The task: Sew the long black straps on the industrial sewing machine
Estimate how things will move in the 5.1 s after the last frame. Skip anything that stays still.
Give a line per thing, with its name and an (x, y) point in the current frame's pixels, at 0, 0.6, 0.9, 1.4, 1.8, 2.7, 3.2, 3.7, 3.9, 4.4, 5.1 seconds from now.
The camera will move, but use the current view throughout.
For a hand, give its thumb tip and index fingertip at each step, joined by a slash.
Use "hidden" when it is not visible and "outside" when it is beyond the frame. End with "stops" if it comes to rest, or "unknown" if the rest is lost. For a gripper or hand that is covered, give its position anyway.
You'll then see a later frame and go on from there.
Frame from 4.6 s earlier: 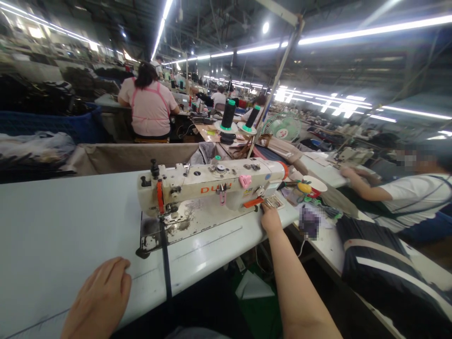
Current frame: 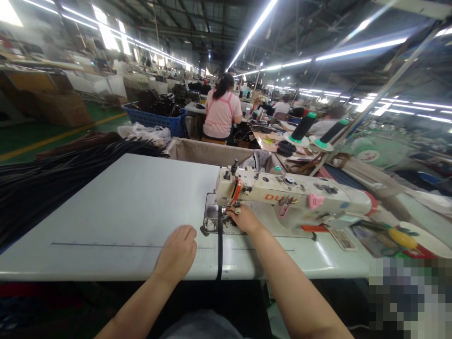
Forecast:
small flat dark gray piece: (232, 212) (239, 213) (243, 213) (236, 220) (236, 221) (237, 224) (237, 223) hidden hidden hidden hidden
right hand: (226, 211)/(227, 210) (225, 206)/(227, 205) (237, 207)/(239, 208) (231, 215)/(232, 216) (227, 220)/(220, 219) (240, 222)/(238, 219) (238, 222)/(237, 219) (225, 218)/(221, 217) (225, 222)/(222, 219) (245, 224)/(244, 226) (241, 222)/(239, 225)

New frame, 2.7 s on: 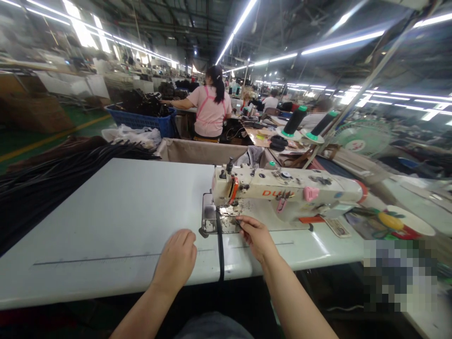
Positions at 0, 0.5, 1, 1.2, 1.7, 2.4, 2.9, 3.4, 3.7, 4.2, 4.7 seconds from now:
small flat dark gray piece: (236, 222) (236, 221) hidden hidden hidden hidden hidden hidden (267, 233) (284, 242) (234, 257)
left hand: (189, 243)/(196, 242) (188, 242)/(196, 241) (189, 242)/(196, 241) (189, 242)/(196, 241) (189, 243)/(196, 242) (189, 242)/(195, 242) (189, 243)/(195, 242) (190, 245)/(195, 243) (189, 243)/(192, 240) (191, 245)/(194, 241) (218, 267)/(217, 246)
right hand: (239, 221)/(237, 217) (237, 221)/(235, 217) (224, 217)/(220, 217) (224, 221)/(220, 218) (244, 221)/(243, 224) (240, 220)/(238, 223) (234, 222)/(232, 224) (236, 226)/(234, 227) (271, 231)/(269, 231) (289, 244)/(286, 242) (248, 260)/(242, 253)

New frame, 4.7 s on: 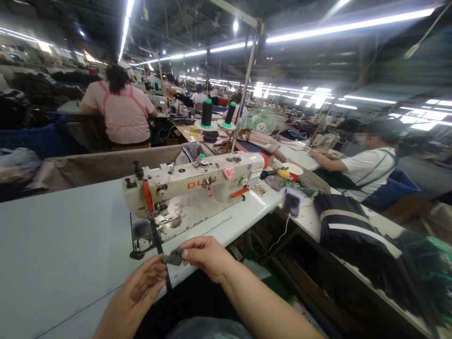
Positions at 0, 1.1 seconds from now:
long black strap: (159, 246) (159, 257)
small flat dark gray piece: (174, 258) (120, 302)
left hand: (159, 278)/(157, 258) (111, 300)/(114, 293)
right hand: (180, 253)/(179, 250) (162, 269)/(159, 261)

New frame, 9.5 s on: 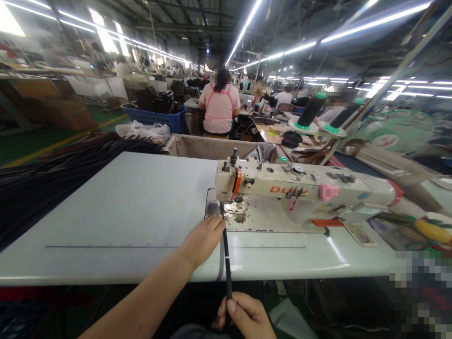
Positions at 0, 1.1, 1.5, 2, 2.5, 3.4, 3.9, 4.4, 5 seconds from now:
long black strap: (227, 262) (227, 259) (227, 259) (223, 260) (223, 254) (227, 262) (226, 261) (227, 257) (228, 263)
left hand: (220, 231)/(225, 227) (220, 228)/(228, 220) (220, 228)/(228, 221) (211, 235)/(222, 234) (213, 234)/(221, 233) (220, 229)/(225, 227) (212, 223)/(222, 214) (210, 223)/(221, 213) (220, 230)/(226, 227)
right hand: (227, 299)/(218, 318) (227, 299)/(217, 324) (226, 300)/(216, 323) (220, 315)/(216, 309) (226, 280)/(216, 284) (222, 301)/(222, 312) (221, 306)/(227, 308) (224, 300)/(221, 315) (227, 306)/(221, 331)

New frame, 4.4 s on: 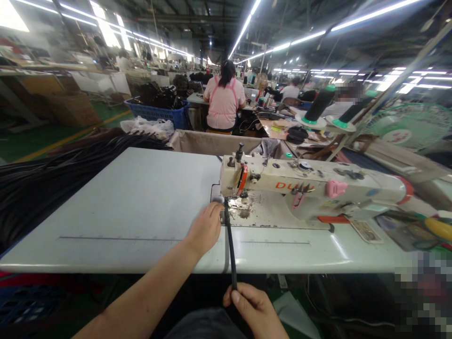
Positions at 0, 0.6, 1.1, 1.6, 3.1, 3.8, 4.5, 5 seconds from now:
left hand: (215, 218)/(225, 208) (225, 225)/(231, 222) (226, 222)/(233, 214) (225, 223)/(232, 220) (225, 225)/(230, 223) (225, 222)/(231, 213) (225, 224)/(230, 222) (225, 224)/(230, 223)
right hand: (230, 290)/(227, 305) (232, 297)/(227, 319) (232, 297)/(224, 319) (232, 305)/(223, 321) (234, 288)/(227, 303) (233, 290)/(225, 307) (227, 273)/(226, 272) (231, 272)/(228, 284)

